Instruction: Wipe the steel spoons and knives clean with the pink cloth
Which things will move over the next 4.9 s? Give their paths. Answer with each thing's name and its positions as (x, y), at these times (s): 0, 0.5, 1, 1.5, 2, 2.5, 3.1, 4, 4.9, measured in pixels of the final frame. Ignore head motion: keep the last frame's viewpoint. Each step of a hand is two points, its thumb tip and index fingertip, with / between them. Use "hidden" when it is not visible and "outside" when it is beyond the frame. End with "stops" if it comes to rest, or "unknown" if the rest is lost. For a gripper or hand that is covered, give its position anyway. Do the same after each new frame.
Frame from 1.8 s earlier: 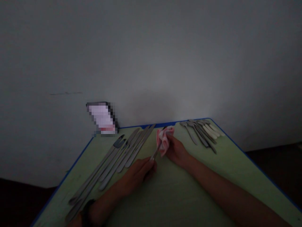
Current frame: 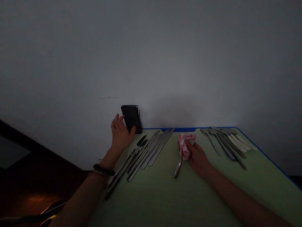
pink and white cloth: (186, 144) (185, 145) (189, 141) (182, 147) (183, 147) (188, 143) (185, 146) (192, 141) (185, 147)
steel spoon: (181, 160) (181, 162) (182, 155) (176, 153) (176, 154) (180, 155) (178, 150) (182, 154) (179, 155)
left hand: (135, 128)/(125, 117) (139, 127)/(132, 119) (182, 168)/(178, 167) (175, 160)/(173, 172) (176, 161)/(171, 174) (178, 167)/(169, 178) (176, 158)/(173, 169) (178, 166)/(176, 180) (179, 168)/(171, 182)
right hand: (186, 141)/(184, 141) (185, 141)/(182, 142) (191, 137)/(187, 136) (182, 147)/(180, 143) (184, 144)/(178, 148) (189, 139)/(184, 142) (187, 140)/(180, 142) (198, 135)/(190, 135) (184, 142)/(182, 150)

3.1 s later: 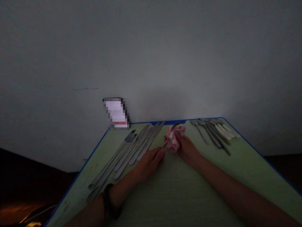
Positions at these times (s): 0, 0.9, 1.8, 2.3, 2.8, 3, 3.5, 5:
pink and white cloth: (175, 137) (182, 132) (175, 138) (181, 134) (179, 134) (182, 134) (172, 138) (177, 134)
steel spoon: (168, 142) (171, 145) (169, 147) (171, 150) (169, 148) (170, 144) (170, 139) (168, 153)
left hand: (165, 151)/(162, 162) (167, 158)/(165, 172) (168, 160)/(161, 174) (167, 162)/(157, 176) (165, 158)/(156, 173) (161, 147)/(161, 164) (169, 158)/(166, 169) (166, 161)/(159, 176)
right hand: (176, 131)/(169, 135) (187, 126)/(179, 126) (174, 134)/(172, 142) (182, 129)/(175, 133) (177, 132)/(174, 133) (182, 128)/(177, 132) (170, 138)/(167, 142) (177, 132)/(172, 133)

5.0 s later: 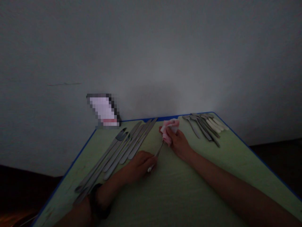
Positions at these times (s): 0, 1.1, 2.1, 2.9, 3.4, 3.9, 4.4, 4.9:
pink and white cloth: (169, 130) (165, 137) (173, 131) (175, 132) (170, 135) (174, 132) (168, 133) (168, 132)
steel spoon: (160, 149) (158, 145) (162, 142) (162, 144) (164, 141) (164, 146) (154, 132) (161, 137)
left hand: (157, 158)/(151, 173) (155, 150)/(157, 154) (158, 150)/(159, 155) (160, 154)/(158, 163) (161, 156)/(158, 166) (162, 159)/(153, 172) (149, 147)/(148, 153) (157, 148)/(151, 160)
right hand: (168, 128)/(164, 129) (163, 132)/(166, 144) (171, 126)/(168, 131) (176, 123)/(167, 135) (171, 127)/(162, 135) (175, 124)/(168, 128) (164, 131)/(167, 130) (168, 128)/(163, 132)

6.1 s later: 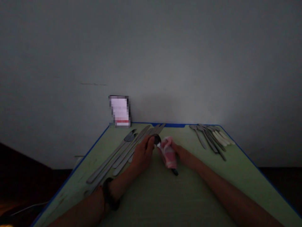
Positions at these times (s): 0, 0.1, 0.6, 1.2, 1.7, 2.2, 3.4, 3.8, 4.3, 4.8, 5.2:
pink and white cloth: (168, 153) (168, 153) (171, 157) (176, 151) (178, 156) (171, 158) (171, 171) stops
steel spoon: (165, 152) (165, 152) (159, 146) (159, 141) (159, 149) (160, 150) (162, 148) (193, 126) (200, 133) stops
left hand: (154, 139)/(155, 145) (154, 139)/(155, 145) (147, 134)/(149, 139) (144, 131)/(147, 135) (154, 136)/(155, 147) (156, 138)/(157, 149) (158, 140)/(160, 144) (172, 157)/(174, 154) (173, 158)/(174, 160) stops
right hand: (169, 145)/(162, 152) (167, 147)/(163, 155) (168, 162)/(170, 163) (171, 152)/(173, 156) (171, 158)/(177, 164) (165, 163)/(172, 166) (168, 153)/(163, 149) (194, 130)/(192, 128) (204, 136)/(200, 135) (202, 137)/(198, 137) (194, 136)/(192, 132)

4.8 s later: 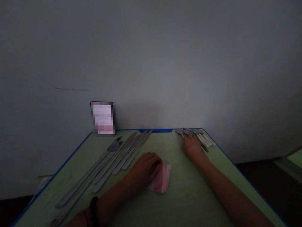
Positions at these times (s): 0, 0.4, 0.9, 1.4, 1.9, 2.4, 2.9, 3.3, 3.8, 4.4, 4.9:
pink and white cloth: (161, 178) (161, 178) (153, 171) (148, 165) (148, 165) (148, 164) (149, 164) (149, 165) (149, 165) (155, 155) (153, 156)
steel table knife: (138, 149) (138, 149) (138, 149) (138, 149) (143, 148) (143, 148) (146, 148) (146, 148) (146, 149) (144, 149) (140, 152)
steel table knife: (130, 153) (130, 153) (130, 153) (130, 153) (133, 147) (134, 146) (135, 145) (134, 146) (133, 148) stops
left hand: (160, 165)/(163, 167) (159, 165)/(161, 166) (152, 159)/(154, 160) (123, 150)/(118, 145) (136, 166)/(139, 146) (138, 167)/(141, 149) (141, 169)/(142, 148) (140, 168)/(143, 147) (141, 170)/(145, 149) (144, 159)/(145, 147) (143, 157)/(143, 145)
right hand: (188, 141)/(185, 141) (181, 140)/(179, 137) (155, 161)/(154, 154) (156, 159)/(154, 155) (156, 158)/(154, 156) (156, 158)/(154, 155) (156, 157)/(154, 156) (156, 158)/(154, 155) (157, 158)/(154, 156) (165, 149)/(159, 147) (159, 154)/(155, 148)

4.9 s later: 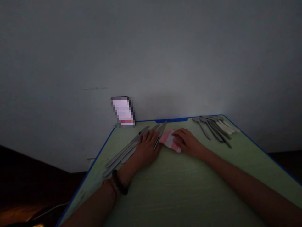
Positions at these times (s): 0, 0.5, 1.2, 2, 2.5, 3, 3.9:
pink and white cloth: (171, 141) (174, 138) (175, 129) (181, 123) (187, 123) (185, 126) (176, 138)
steel table knife: (159, 137) (154, 139) (166, 140) (173, 152) (175, 148) (172, 129) (177, 139)
steel table knife: (150, 136) (146, 139) (145, 145) stops
left hand: (161, 143)/(160, 133) (158, 143)/(155, 136) (172, 155)/(167, 141) (162, 175)/(163, 173) (175, 152)/(176, 160) (167, 140)/(173, 143) (177, 151)/(176, 159)
right hand: (176, 140)/(172, 135) (182, 138)/(175, 133) (180, 136)/(178, 126) (187, 125)/(184, 128) (194, 125)/(191, 126) (188, 129)/(183, 127) (180, 136)/(175, 136)

